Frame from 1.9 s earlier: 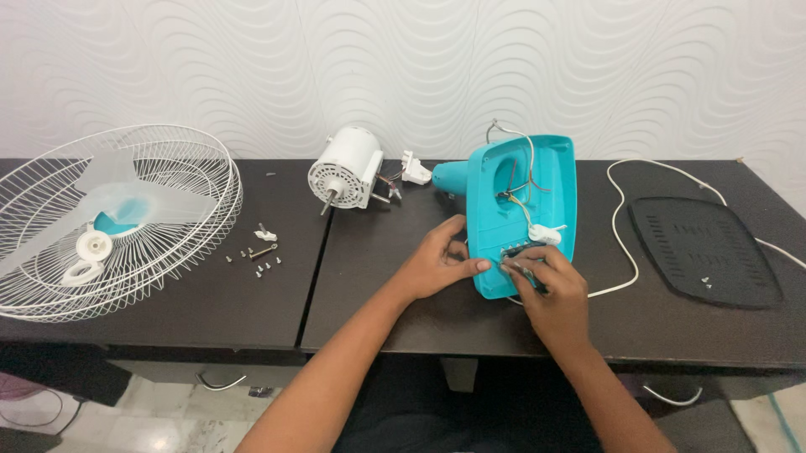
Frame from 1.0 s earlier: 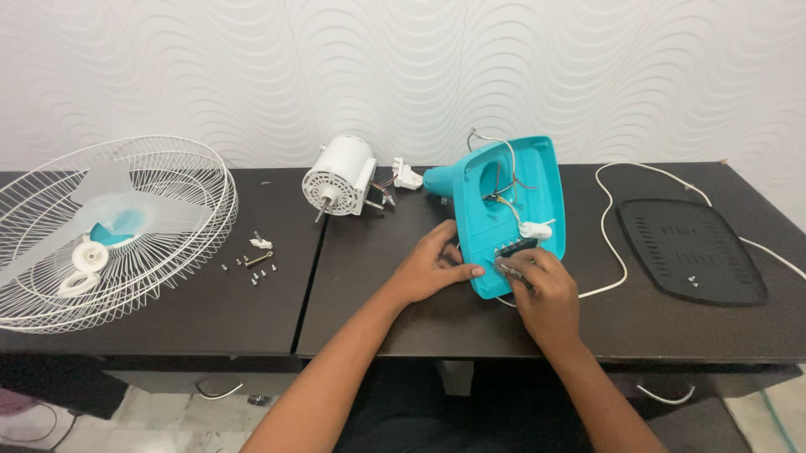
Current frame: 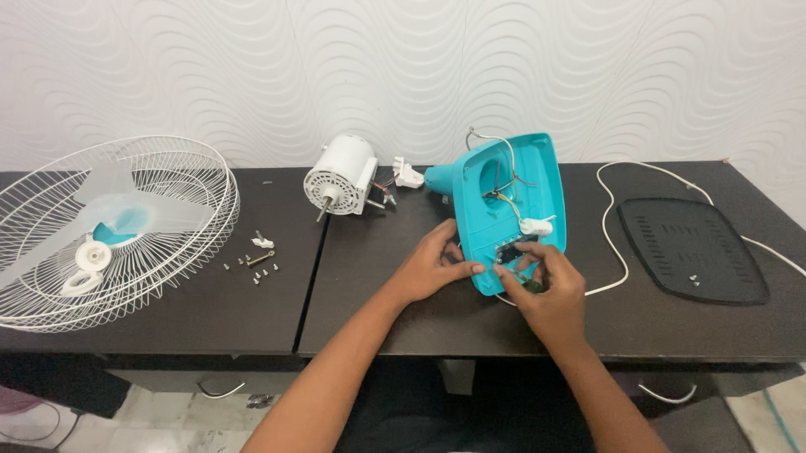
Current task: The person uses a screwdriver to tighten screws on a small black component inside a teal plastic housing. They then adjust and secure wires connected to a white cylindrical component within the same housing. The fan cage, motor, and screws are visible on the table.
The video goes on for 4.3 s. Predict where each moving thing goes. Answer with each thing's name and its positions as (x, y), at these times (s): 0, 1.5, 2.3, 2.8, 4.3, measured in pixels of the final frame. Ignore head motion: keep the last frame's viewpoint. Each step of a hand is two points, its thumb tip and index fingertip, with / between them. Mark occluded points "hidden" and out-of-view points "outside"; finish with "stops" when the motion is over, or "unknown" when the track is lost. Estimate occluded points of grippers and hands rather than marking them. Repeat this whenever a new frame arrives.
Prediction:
right hand: (499, 270)/(520, 247) (523, 270)/(529, 271) (525, 279)/(531, 260) (526, 283)/(535, 258) (523, 279)/(540, 272)

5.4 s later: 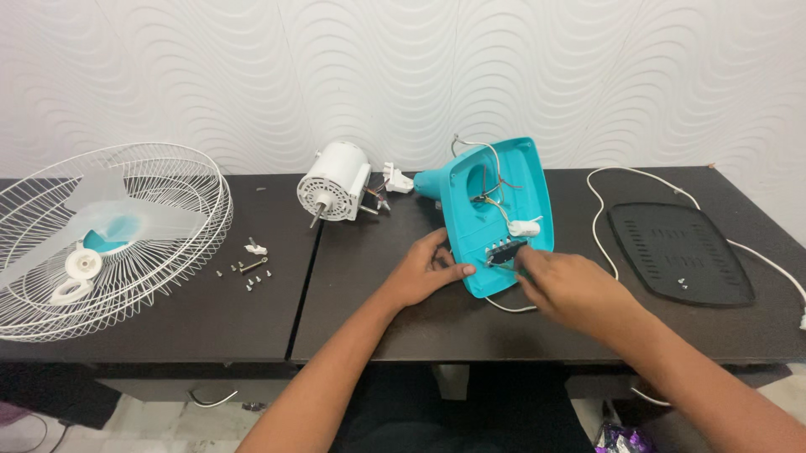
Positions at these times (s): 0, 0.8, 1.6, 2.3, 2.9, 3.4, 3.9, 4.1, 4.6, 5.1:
right hand: (516, 282)/(524, 267) (510, 282)/(527, 278) (512, 283)/(528, 272) (520, 283)/(528, 275) (515, 283)/(527, 274) (517, 283)/(519, 264) (515, 286)/(520, 266) (527, 284)/(519, 269) (515, 284)/(524, 276) (506, 268)/(522, 280)

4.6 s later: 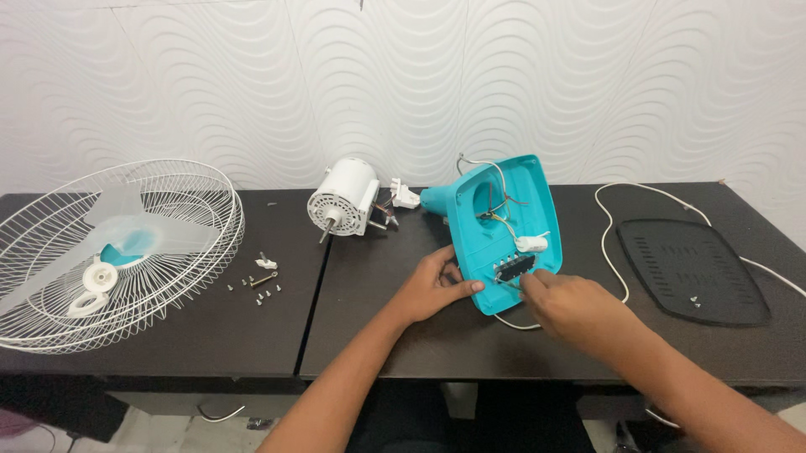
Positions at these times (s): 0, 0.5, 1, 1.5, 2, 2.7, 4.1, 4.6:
green-handled screwdriver: (521, 289) (517, 286) (516, 289) (523, 290) (519, 288) (517, 290) (517, 291) (548, 264)
left hand: (480, 289)/(476, 261) (479, 286)/(479, 262) (478, 284)/(478, 260) (479, 284)/(478, 257) (479, 284)/(479, 258) (479, 286)/(478, 257) (475, 281)/(477, 252) (447, 248)/(442, 225)
right hand: (524, 301)/(533, 293) (514, 285)/(531, 297) (537, 307)/(521, 285) (527, 303)/(525, 286) (542, 302)/(520, 281) (541, 310)/(523, 285) (511, 293)/(512, 291) (544, 267)/(542, 268)

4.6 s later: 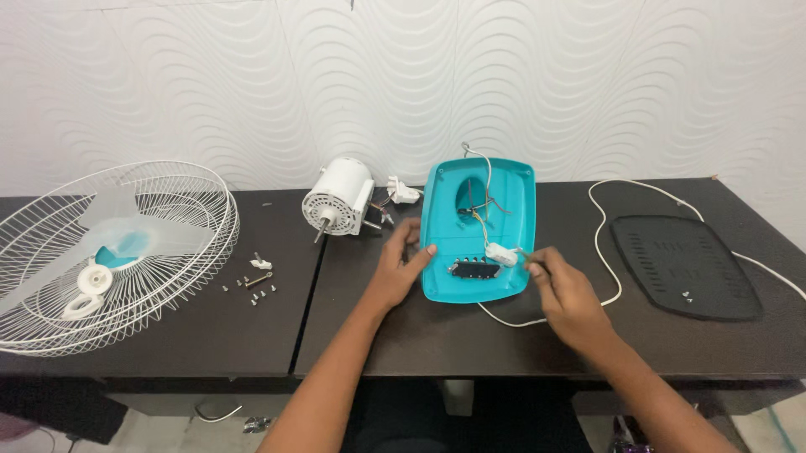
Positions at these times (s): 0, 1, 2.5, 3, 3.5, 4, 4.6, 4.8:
green-handled screwdriver: (535, 262) (539, 262) (537, 262) (538, 263) (535, 264) (539, 263) (573, 265) (575, 271)
left hand: (436, 248)/(431, 225) (492, 285)/(486, 272) (499, 282)/(496, 270) (502, 281)/(498, 272) (499, 281)/(493, 278) (498, 286)/(499, 272) (488, 284)/(501, 269) (495, 285)/(501, 271)
right hand: (531, 265)/(529, 265) (513, 260)/(516, 262) (511, 263)/(512, 263) (511, 263)/(512, 262) (509, 263)/(509, 258) (511, 263)/(510, 255) (569, 270)/(577, 262) (576, 275)/(586, 265)

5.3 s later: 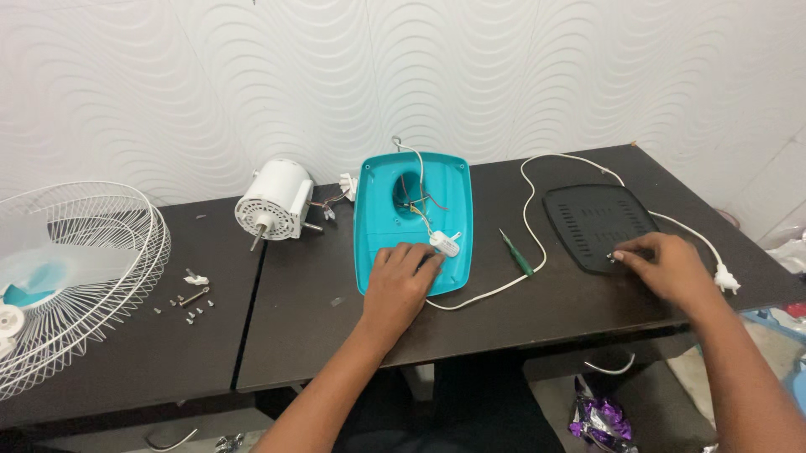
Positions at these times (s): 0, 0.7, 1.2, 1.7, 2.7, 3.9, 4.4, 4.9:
small silver screw: (611, 255) (548, 251) (443, 264) (443, 260) (434, 266) hidden hidden hidden
right hand: (617, 258)/(623, 249) (553, 254)/(554, 247) (452, 269)/(452, 263) (458, 265)/(453, 254) (448, 269)/(449, 262) (443, 266)/(444, 255) stops

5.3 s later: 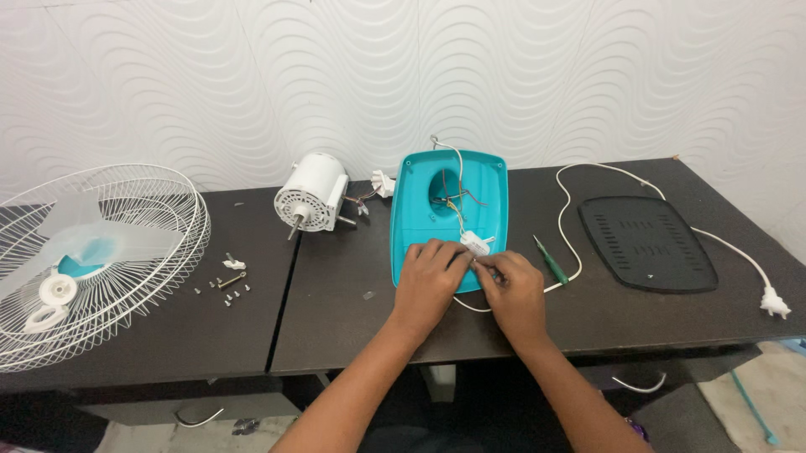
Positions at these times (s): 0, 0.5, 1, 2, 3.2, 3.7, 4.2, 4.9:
green-handled screwdriver: (550, 260) (550, 260) (550, 260) (550, 260) (517, 278) (529, 274) (524, 284) (516, 279)
right hand: (476, 266)/(481, 260) (478, 267)/(480, 255) (474, 268)/(481, 258) (499, 259)/(504, 250) (513, 284)/(515, 270) (528, 276)/(529, 265) (527, 279)/(527, 269) (525, 276)/(520, 267)

